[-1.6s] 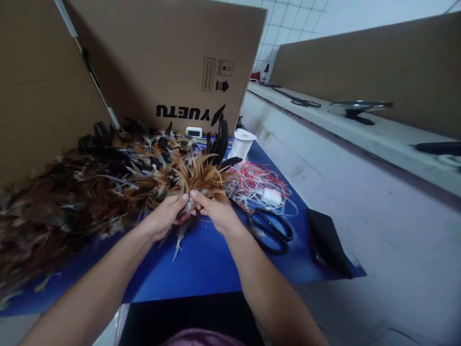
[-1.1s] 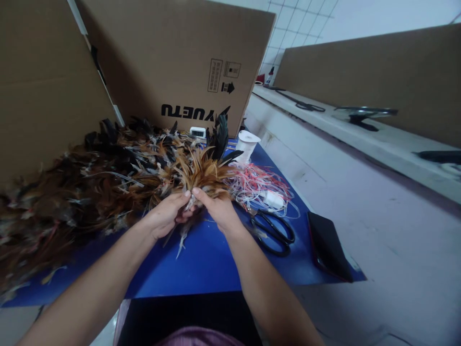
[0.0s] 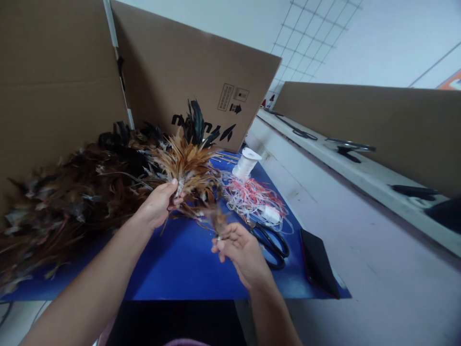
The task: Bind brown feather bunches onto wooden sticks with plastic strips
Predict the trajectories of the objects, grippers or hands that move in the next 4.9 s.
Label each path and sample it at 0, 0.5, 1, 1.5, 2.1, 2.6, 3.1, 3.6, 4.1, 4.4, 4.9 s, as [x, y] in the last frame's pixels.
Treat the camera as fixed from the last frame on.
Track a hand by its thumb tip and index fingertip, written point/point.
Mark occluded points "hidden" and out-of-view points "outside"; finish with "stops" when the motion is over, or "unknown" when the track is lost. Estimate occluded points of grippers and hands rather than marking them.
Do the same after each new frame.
feather duster on wooden stick: [187, 161] [200, 173] [202, 174] [202, 172] [200, 174] [200, 171] [192, 162] [189, 161] [188, 160] stops
small brown feather bunch: [217, 223] [204, 191] [198, 189] hidden hidden hidden hidden hidden hidden hidden hidden
tangle of red and white plastic strips: [254, 199] [254, 199] [254, 199] [254, 199] [254, 199] [254, 199] [254, 199] [254, 199] [257, 192] [260, 192] [261, 195]
left hand: [184, 180]/[182, 191] [196, 186]/[191, 201] [193, 189]/[191, 200] [193, 191]/[191, 202] [195, 191]/[191, 205] [196, 188]/[191, 201] [188, 186]/[187, 196] [182, 184]/[184, 196] [183, 183]/[184, 196] [179, 183]/[182, 194] [179, 183]/[182, 193]
right hand: [216, 242]/[223, 238] [198, 200]/[203, 200] [190, 198]/[190, 202] [192, 195]/[191, 205] [193, 193]/[192, 204] [196, 208]/[196, 215] [242, 225]/[239, 228] [243, 197]/[234, 196] [263, 171]/[261, 174] [294, 148]/[289, 154] [280, 178]/[275, 181]

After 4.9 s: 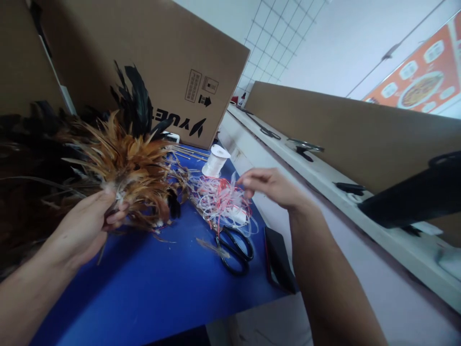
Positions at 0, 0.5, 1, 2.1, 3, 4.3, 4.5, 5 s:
tangle of red and white plastic strips: [223, 200] [214, 203] [218, 200] [218, 201] [210, 203] [213, 200] stops
right hand: [242, 181]/[238, 184] [203, 181]/[207, 180] [220, 167]/[220, 166] [228, 181]/[220, 178] [200, 171]/[202, 172] [221, 154]/[222, 157] [230, 141]/[232, 143] [260, 102]/[259, 110]

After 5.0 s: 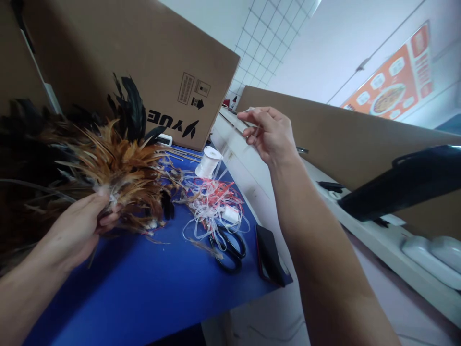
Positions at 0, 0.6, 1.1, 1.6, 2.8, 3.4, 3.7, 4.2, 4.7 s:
feather duster on wooden stick: [122, 161] [124, 165] [126, 164] [123, 164] [118, 161] [116, 169] [121, 169] stops
white plastic strip: hidden hidden hidden hidden [201, 187] [164, 243] [146, 226] [135, 213] [152, 226]
left hand: [114, 190]/[116, 206] [114, 191]/[117, 206] [121, 190]/[117, 210] [119, 191]/[116, 208] [111, 192]/[114, 201] [116, 189]/[114, 204] [119, 190]/[120, 208] [124, 192]/[126, 209] [121, 189]/[119, 210]
right hand: [249, 107]/[248, 115] [213, 170]/[214, 181] [199, 177]/[191, 174] [196, 170]/[194, 173] [217, 191]/[209, 188] [172, 235]/[173, 243] [145, 218]/[145, 227] [136, 204]/[136, 212] [158, 230]/[157, 237]

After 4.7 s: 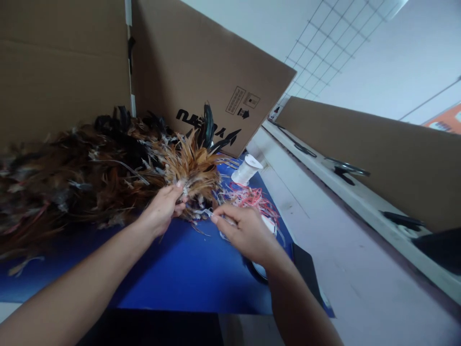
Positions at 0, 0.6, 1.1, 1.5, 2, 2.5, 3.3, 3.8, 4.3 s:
white plastic strip: [211, 214] [206, 205] [204, 194] [209, 197] [205, 196] [197, 226] [202, 230] [197, 215] [192, 200]
left hand: [190, 180]/[184, 196] [194, 187]/[190, 200] [194, 187]/[190, 203] [191, 183]/[188, 201] [193, 185]/[190, 200] [190, 182]/[187, 198] [186, 181]/[183, 194] [190, 183]/[187, 198] [193, 189]/[191, 203]
right hand: [217, 218]/[214, 225] [209, 208]/[206, 211] [209, 196]/[206, 203] [213, 199]/[215, 207] [207, 192]/[210, 200] [200, 228]/[201, 233] [225, 225]/[221, 231] [204, 213]/[199, 218] [202, 201]/[196, 206]

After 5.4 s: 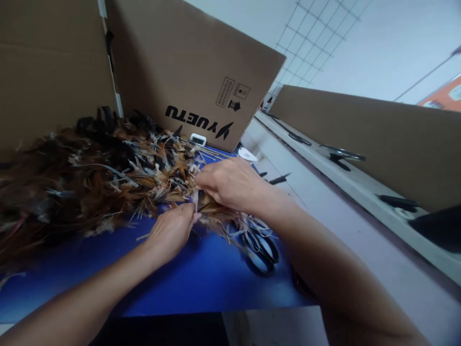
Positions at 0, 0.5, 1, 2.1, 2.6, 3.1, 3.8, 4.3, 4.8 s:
feather duster on wooden stick: [225, 208] [254, 235] [206, 187] [191, 172] [189, 169] [188, 170] [181, 167] [184, 171] [197, 179]
white plastic strip: [196, 198] [207, 215] [189, 205] [176, 193] [175, 191] [175, 194] [172, 190] [174, 191] [180, 198]
left hand: [198, 217]/[194, 222] [207, 232]/[203, 242] [197, 197]/[188, 214] [178, 194]/[175, 199] [174, 190]/[172, 196] [181, 184]/[176, 199] [180, 181]/[171, 197] [176, 184]/[172, 200] [182, 195]/[177, 207]
right hand: [207, 185]/[209, 195] [212, 194]/[214, 189] [198, 216]/[195, 213] [197, 199]/[195, 201] [189, 208]/[190, 217] [187, 204]/[184, 207] [179, 203]/[183, 209] [181, 200]/[177, 202] [190, 205]/[187, 206]

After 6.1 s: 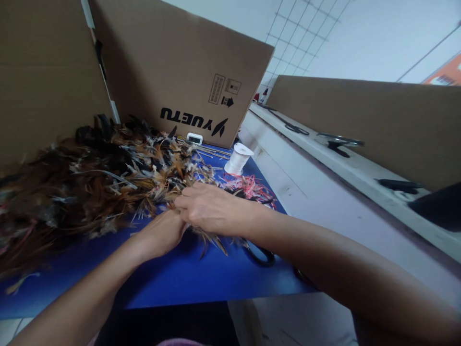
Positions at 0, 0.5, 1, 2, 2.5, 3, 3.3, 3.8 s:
feather duster on wooden stick: [223, 221] [235, 240] [206, 180] [189, 175] [195, 176] [195, 182] [194, 185] [193, 186]
white plastic strip: [190, 214] [199, 225] [184, 209] [179, 202] [179, 201] [185, 209] stops
left hand: [190, 219]/[195, 224] [198, 232]/[194, 243] [189, 205]/[181, 211] [183, 200]/[178, 199] [179, 194]/[179, 201] [186, 199]/[188, 204] [190, 200]/[189, 205] [189, 198]/[188, 204]
right hand: [183, 216]/[188, 219] [202, 222]/[204, 221] [198, 200]/[201, 203] [183, 199]/[188, 204] [188, 198]/[191, 205] [189, 205]/[196, 207] [191, 208]/[198, 209] [193, 204]/[199, 207]

